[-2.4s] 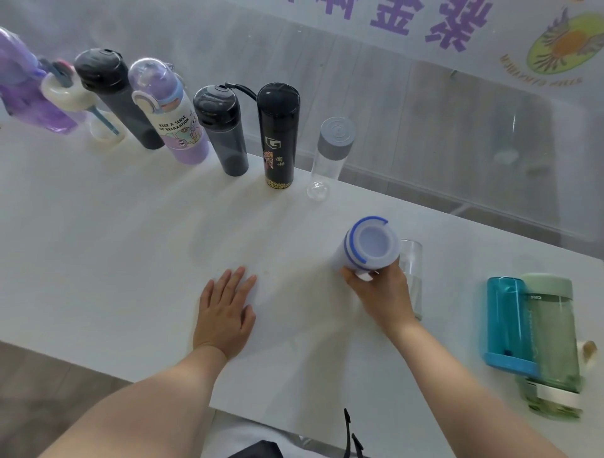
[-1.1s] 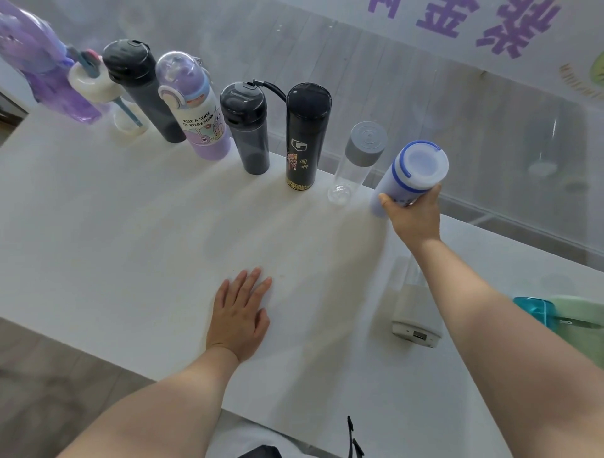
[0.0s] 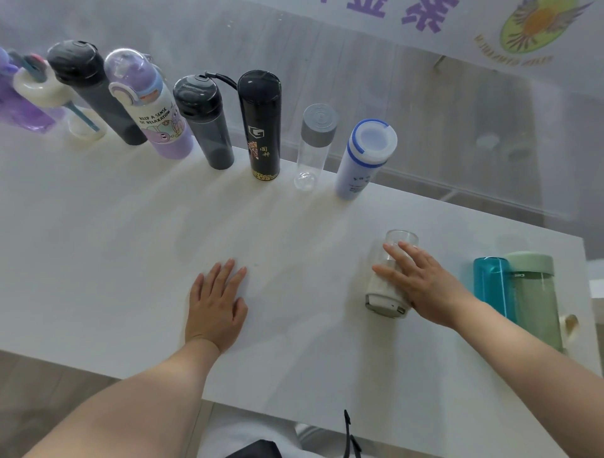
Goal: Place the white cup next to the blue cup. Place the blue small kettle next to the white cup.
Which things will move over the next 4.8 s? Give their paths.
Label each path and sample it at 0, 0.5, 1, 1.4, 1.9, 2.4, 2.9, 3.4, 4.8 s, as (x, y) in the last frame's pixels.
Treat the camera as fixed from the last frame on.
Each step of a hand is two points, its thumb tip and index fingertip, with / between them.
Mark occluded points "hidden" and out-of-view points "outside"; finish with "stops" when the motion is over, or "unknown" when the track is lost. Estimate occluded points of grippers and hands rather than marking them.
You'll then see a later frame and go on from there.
white cup with clear base: (393, 276) (389, 275) (413, 269) (413, 253) (413, 198) (410, 180) stops
left hand: (237, 300)/(241, 272) (237, 300)/(240, 272) (237, 300)/(241, 271) (237, 300)/(240, 271) (237, 301)/(241, 271) (238, 300)/(241, 270) (238, 300)/(241, 270) (239, 303)/(242, 274) (369, 353)/(361, 319)
right hand: (419, 298)/(379, 264) (373, 294)/(392, 251) (384, 285)/(420, 259) (387, 264)/(424, 250) (395, 219)/(413, 195) (399, 206)/(402, 178) (397, 207)/(400, 179) (408, 283)/(415, 253) (498, 334)/(526, 301)

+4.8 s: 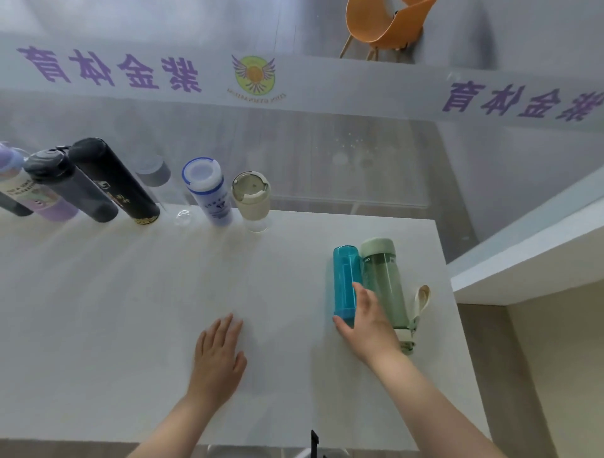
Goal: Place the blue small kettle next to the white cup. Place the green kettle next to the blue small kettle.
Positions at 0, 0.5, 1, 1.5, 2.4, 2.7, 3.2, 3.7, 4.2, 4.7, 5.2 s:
small teal blue bottle: (347, 285) (345, 280) (330, 303) (330, 303) (318, 264) (314, 228) (305, 198) stops
green translucent bottle with strap: (387, 293) (387, 293) (387, 293) (387, 293) (387, 293) (387, 293) (387, 293) (387, 293) (387, 293) (388, 294) (406, 283)
left hand: (238, 358)/(237, 330) (273, 341)/(273, 314) (303, 326)/(311, 287) (320, 317)/(316, 283) (258, 314)/(250, 296) (253, 321)/(250, 297) (252, 323)/(251, 298) (251, 323)/(251, 298) (255, 319)/(253, 297) (356, 310)/(365, 274) (387, 293)/(393, 254)
right hand: (334, 312)/(358, 278) (326, 317)/(339, 296) (335, 341)/(337, 305) (340, 323)/(346, 281) (308, 277)/(319, 239) (306, 233)/(318, 201) (297, 205)/(304, 172) (309, 217)/(321, 175) (382, 303)/(398, 274) (384, 337)/(414, 325) (418, 305)/(448, 269)

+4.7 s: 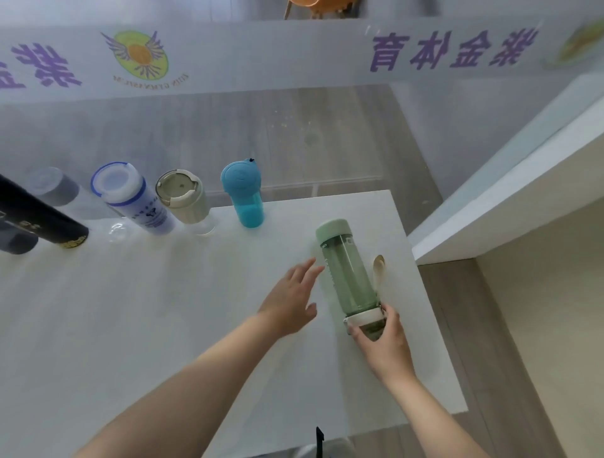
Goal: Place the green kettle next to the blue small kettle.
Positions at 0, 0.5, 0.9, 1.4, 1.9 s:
green translucent bottle with strap: (349, 277) (364, 265) (331, 249) (311, 201) (301, 172)
left hand: (316, 300)/(321, 261) (344, 278)/(344, 236) (329, 280)/(313, 241) (247, 312)/(229, 278) (239, 334)/(221, 306)
right hand: (348, 324)/(377, 304) (371, 289)/(396, 246) (313, 266)/(350, 225) (297, 210)/(329, 178) (288, 177)/(319, 149)

